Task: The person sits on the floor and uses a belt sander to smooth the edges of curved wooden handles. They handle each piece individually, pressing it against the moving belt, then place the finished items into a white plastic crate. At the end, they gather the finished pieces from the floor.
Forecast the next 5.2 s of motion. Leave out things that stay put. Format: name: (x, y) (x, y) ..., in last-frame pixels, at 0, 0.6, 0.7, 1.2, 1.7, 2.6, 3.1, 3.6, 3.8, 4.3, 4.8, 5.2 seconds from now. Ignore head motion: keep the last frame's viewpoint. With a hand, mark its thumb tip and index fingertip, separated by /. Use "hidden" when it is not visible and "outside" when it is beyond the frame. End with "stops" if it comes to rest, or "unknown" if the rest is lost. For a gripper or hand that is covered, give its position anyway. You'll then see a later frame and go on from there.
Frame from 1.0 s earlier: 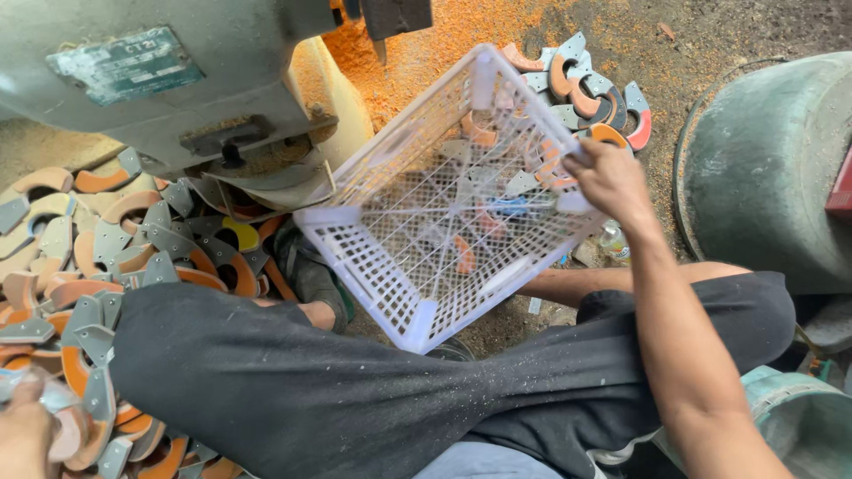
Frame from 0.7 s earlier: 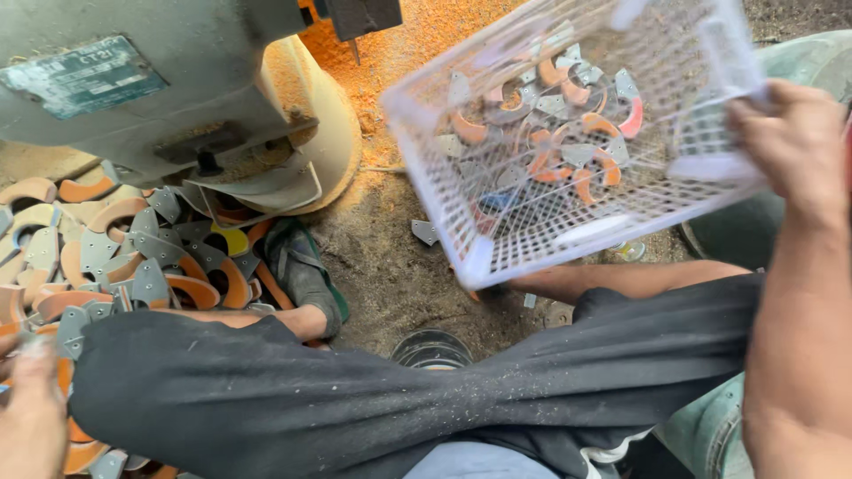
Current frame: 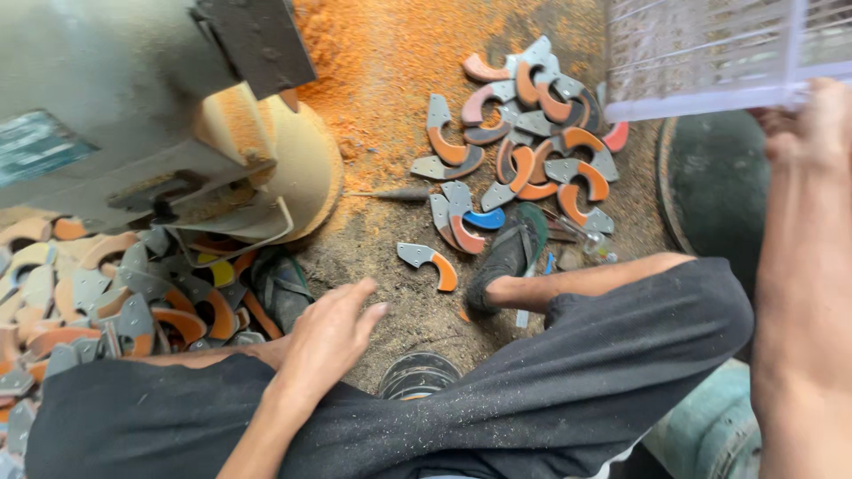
white plastic crate: (726, 53) (683, 60) (660, 62) stops
glass bottle: (592, 243) (592, 243) (592, 243) (592, 243) (604, 246) (631, 253) (667, 281) (644, 214) stops
orange curved handle: (441, 136) (441, 136) (441, 136) (438, 156) (415, 179) (381, 248) stops
dark brown curved handle: (449, 166) (449, 166) (449, 166) (432, 185) (408, 208) (367, 247) stops
blue curved handle: (477, 216) (477, 216) (477, 216) (477, 216) (477, 216) (480, 249) (452, 231) (452, 231) (452, 231) (474, 245) (480, 251) (484, 256)
reddish-brown curved handle: (455, 229) (455, 229) (455, 229) (455, 229) (455, 229) (463, 267) (468, 276) stops
orange curved handle: (515, 177) (515, 177) (515, 177) (515, 177) (515, 177) (515, 177) (525, 190) (520, 194) (492, 191) (412, 245) stops
orange curved handle: (580, 173) (580, 173) (580, 173) (572, 193) (563, 195) (550, 213) (550, 213) (550, 213) (512, 206) hidden hidden hidden
orange curved handle: (575, 210) (575, 210) (575, 210) (575, 210) (619, 205) hidden hidden hidden hidden hidden hidden hidden
orange curved handle: (588, 145) (588, 145) (588, 145) (588, 145) (588, 145) (588, 145) (588, 145) (588, 145) (588, 145) (596, 160) (626, 142) (609, 129)
red curved handle: (615, 134) (615, 134) (615, 134) (615, 134) (615, 134) (615, 134) (615, 134) (615, 134) (615, 134) (615, 134) (615, 134) (628, 121)
salmon curved handle: (552, 101) (552, 101) (552, 101) (552, 101) (552, 101) (552, 101) (552, 101) (552, 101) (552, 101) (552, 101) (562, 124) (557, 132)
black curved handle: (546, 126) (546, 126) (546, 126) (546, 126) (546, 126) (546, 126) (546, 126) (546, 126) (546, 126) (546, 126) (583, 165) (577, 184)
left hand: (381, 306)/(370, 282) (410, 299)/(400, 281) (410, 290)/(402, 274) (460, 198)/(464, 175) (439, 201)/(444, 170) (471, 224)/(472, 205) (508, 226)/(522, 217) (506, 227)/(511, 222) (473, 242)/(481, 230) (474, 244)/(470, 222) (549, 177)/(571, 167) (546, 189)/(568, 183)
right hand: (790, 63)/(780, 52) (734, 75)/(724, 75) (724, 78)/(722, 82) (557, 233)/(584, 193) (560, 235)/(562, 207) (547, 284)/(562, 261) (594, 301)/(591, 287) (571, 274)/(576, 270) (597, 275)/(599, 274) (581, 215)/(599, 191) (612, 189)/(631, 177) (581, 172)/(609, 158)

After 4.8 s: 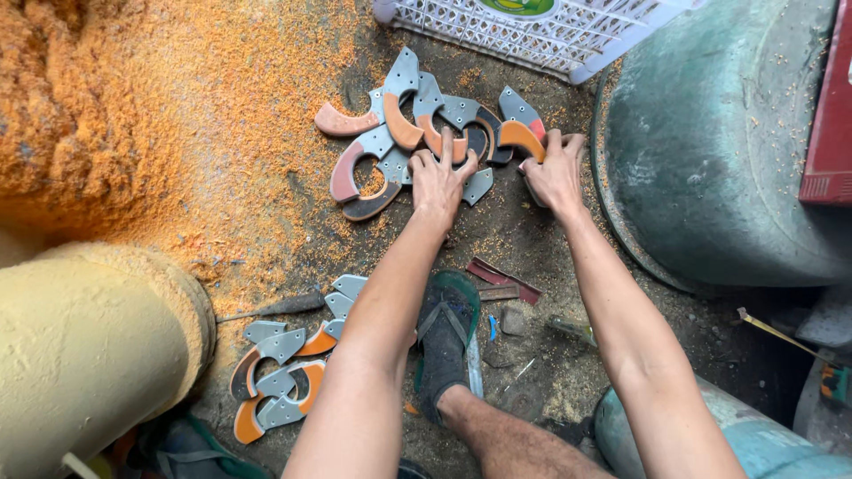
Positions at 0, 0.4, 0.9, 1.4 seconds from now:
orange curved handle: (522, 140) (495, 125) (485, 150) (367, 349)
red curved handle: (524, 114) (518, 107) (495, 126) (355, 305)
salmon curved handle: (434, 130) (432, 140) (419, 145) (293, 349)
black curved handle: (481, 118) (481, 118) (466, 120) (339, 332)
black curved handle: (478, 180) (478, 204) (475, 194) (348, 391)
left hand: (448, 174)/(471, 152) (450, 187)/(474, 170) (457, 209)/(455, 184) (340, 411)/(350, 379)
right hand: (527, 162)/(546, 139) (485, 151)/(515, 119) (481, 169)/(496, 142) (368, 365)/(370, 352)

